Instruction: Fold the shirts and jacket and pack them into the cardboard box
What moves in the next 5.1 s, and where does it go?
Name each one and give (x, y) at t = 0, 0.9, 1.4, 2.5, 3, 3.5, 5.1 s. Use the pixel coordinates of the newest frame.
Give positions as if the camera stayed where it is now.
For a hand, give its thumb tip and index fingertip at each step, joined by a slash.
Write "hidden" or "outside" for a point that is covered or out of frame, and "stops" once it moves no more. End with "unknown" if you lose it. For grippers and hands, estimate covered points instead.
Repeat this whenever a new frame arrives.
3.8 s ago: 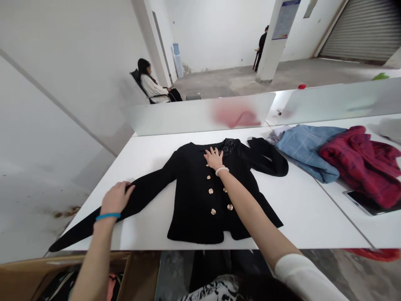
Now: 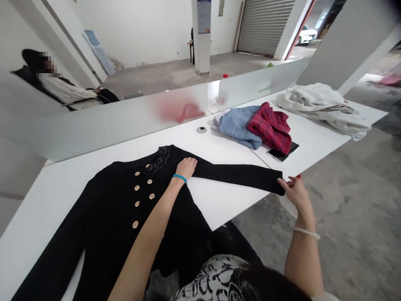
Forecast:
black jacket with gold buttons: (144, 205) (149, 204) (159, 208) (167, 205) (166, 206) (169, 208) (165, 209)
left hand: (196, 161)/(197, 160) (202, 174)/(196, 165) (114, 179)/(143, 170) (120, 197)/(110, 190) (60, 260)/(49, 258) outside (123, 205)/(120, 193)
right hand: (278, 178)/(286, 177) (294, 163)/(294, 171) (164, 198)/(160, 197) unknown

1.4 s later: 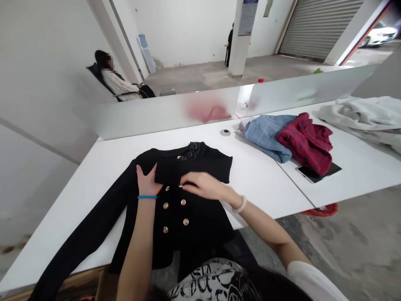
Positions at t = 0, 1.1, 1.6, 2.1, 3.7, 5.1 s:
black jacket with gold buttons: (175, 196) (180, 196) (179, 197) (181, 199) (179, 199) (191, 190)
left hand: (144, 161)/(167, 160) (145, 178)/(138, 170) (97, 215)/(91, 211) (37, 300)/outside (146, 185)/(145, 175) (159, 176)/(156, 168)

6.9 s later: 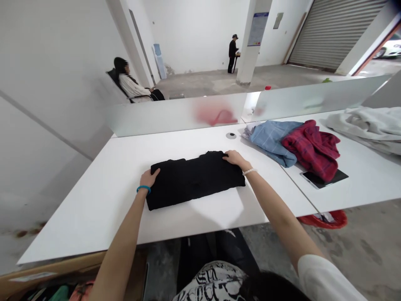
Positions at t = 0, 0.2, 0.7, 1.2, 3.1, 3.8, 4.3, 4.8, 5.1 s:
black jacket with gold buttons: (195, 179) (196, 178) (196, 179) (196, 179) (189, 187) (186, 188) (192, 197) (188, 204) (123, 243)
left hand: (162, 167)/(159, 170) (159, 168)/(153, 167) (196, 183)/(194, 175) (188, 184)/(185, 174) (158, 190)/(164, 182) (169, 201)/(162, 196) (177, 212)/(174, 209) (171, 215)/(171, 207) (93, 285)/(93, 273)
right hand: (222, 153)/(224, 150) (223, 158)/(225, 153) (203, 180)/(202, 169) (219, 181)/(218, 170) (175, 217)/(176, 197) (199, 193)/(199, 183) (210, 190)/(212, 190) (202, 199)/(201, 188) (139, 224)/(136, 207)

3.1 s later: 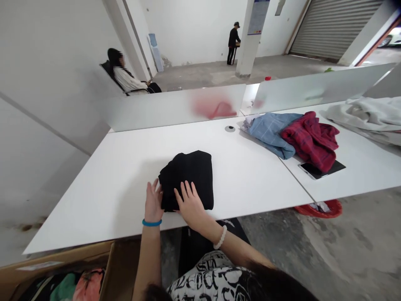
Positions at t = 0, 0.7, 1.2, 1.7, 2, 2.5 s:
black jacket with gold buttons: (188, 180) (185, 180) (190, 189) (187, 196) (123, 233) outside
left hand: (157, 182)/(163, 175) (168, 193)/(161, 189) (175, 203)/(173, 201) (169, 207)/(170, 199) (96, 271)/(95, 261) outside
right hand: (174, 208)/(174, 189) (197, 185)/(197, 175) (208, 182)/(210, 182) (200, 191)/(199, 180) (138, 215)/(135, 199) unknown

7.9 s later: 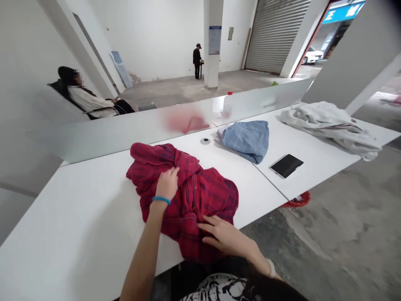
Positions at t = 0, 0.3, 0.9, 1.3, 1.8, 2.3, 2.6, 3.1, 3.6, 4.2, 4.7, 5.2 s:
red plaid shirt: (185, 196) (184, 200) (196, 201) (179, 210) (179, 210) (179, 210) (182, 210) (187, 211) (186, 212) stops
left hand: (176, 178)/(178, 170) (194, 221)/(193, 206) (202, 213)/(210, 206) (167, 233)/(175, 223) (160, 239)/(170, 229) (163, 217)/(170, 210) (167, 189)/(167, 182) (148, 193)/(149, 187) (167, 201)/(170, 194) (142, 177)/(143, 177) (115, 189)/(116, 192) (58, 203)/(34, 207)
right hand: (203, 239)/(195, 225) (209, 198)/(205, 191) (246, 192)/(243, 189) (276, 168)/(294, 166) (280, 170)/(293, 166) (279, 175)/(291, 168) (201, 178)/(195, 171) (192, 170)/(191, 171) (203, 167)/(194, 158) (192, 168)/(190, 165) (188, 174)/(186, 173) (165, 177)/(158, 169)

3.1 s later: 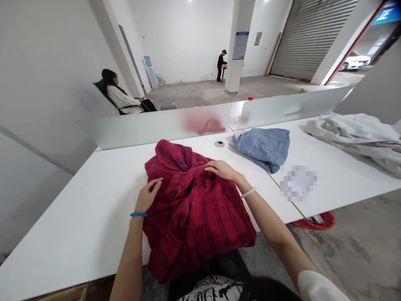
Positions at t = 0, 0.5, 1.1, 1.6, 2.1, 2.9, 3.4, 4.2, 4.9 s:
red plaid shirt: (195, 205) (194, 206) (193, 206) (193, 206) (193, 209) (183, 207) (185, 203) (184, 192) (181, 204)
left hand: (162, 184)/(163, 179) (177, 194)/(181, 189) (158, 169)/(160, 169) (136, 175)/(136, 178) (94, 178)/(78, 179) (155, 239)/(155, 221) (151, 202)/(161, 197) (192, 165)/(194, 167) (183, 241)/(184, 239)
right hand: (204, 169)/(202, 170) (215, 167)/(207, 158) (204, 167)/(202, 164) (199, 172)/(198, 171) (179, 170)/(174, 163) (218, 165)/(217, 157) (219, 164)/(214, 166) (189, 144)/(188, 147) (178, 160)/(174, 163)

